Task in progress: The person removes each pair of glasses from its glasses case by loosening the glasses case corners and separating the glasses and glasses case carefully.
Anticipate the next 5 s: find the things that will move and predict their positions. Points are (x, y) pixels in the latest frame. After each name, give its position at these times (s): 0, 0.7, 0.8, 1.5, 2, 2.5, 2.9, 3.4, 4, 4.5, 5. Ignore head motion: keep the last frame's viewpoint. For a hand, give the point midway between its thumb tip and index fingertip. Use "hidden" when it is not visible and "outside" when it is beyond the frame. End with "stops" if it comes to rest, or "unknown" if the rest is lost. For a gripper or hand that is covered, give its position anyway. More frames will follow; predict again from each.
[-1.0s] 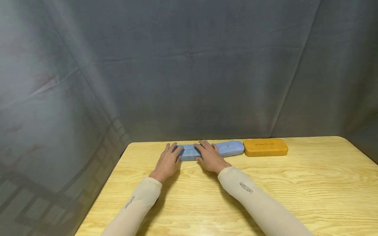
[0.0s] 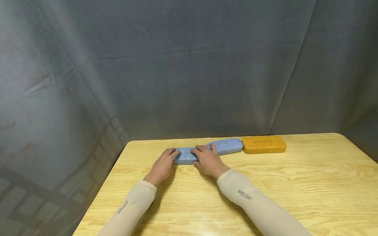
blue rectangular glasses case: (186, 156) (187, 168) (187, 168) (188, 168) (200, 167) (211, 168) (218, 169) (220, 169) (221, 176) stops
left hand: (180, 158) (180, 172) (181, 172) (183, 170) (194, 169) (206, 171) (212, 171) (214, 173) (215, 180) stops
right hand: (193, 158) (194, 171) (193, 171) (194, 171) (206, 171) (218, 172) (225, 172) (228, 173) (231, 181) (230, 183) (230, 180)

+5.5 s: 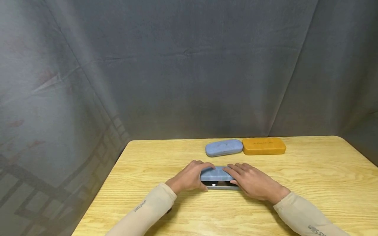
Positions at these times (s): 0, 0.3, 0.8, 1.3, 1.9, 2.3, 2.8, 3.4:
black sunglasses: (220, 184) (220, 184) (220, 184) (220, 184) (221, 178) (222, 178) (224, 176) (220, 191)
left hand: (215, 181) (215, 181) (215, 180) (213, 177) (213, 177) (213, 176) (212, 175) (210, 172)
right hand: (230, 176) (229, 175) (230, 170) (228, 171) (223, 178) (224, 177) (228, 177) (223, 188)

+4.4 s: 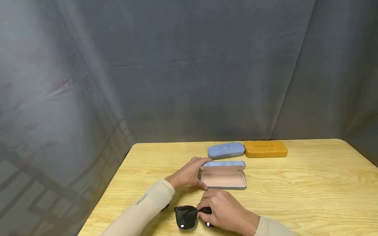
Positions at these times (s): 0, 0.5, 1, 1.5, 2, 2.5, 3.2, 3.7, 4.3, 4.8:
blue rectangular glasses case: (223, 175) (223, 175) (223, 175) (223, 174) (223, 175) (223, 175) (223, 178) (223, 177) (221, 178) (209, 174)
black sunglasses: (197, 216) (193, 220) stops
left hand: (213, 176) (214, 176) (214, 176) (213, 175) (214, 176) (214, 177) (215, 179) (216, 182) (214, 183) (203, 179)
right hand: (199, 216) (194, 221) (192, 223) (204, 198) (233, 157) (231, 164) (230, 170) (230, 177) (228, 180) (216, 177)

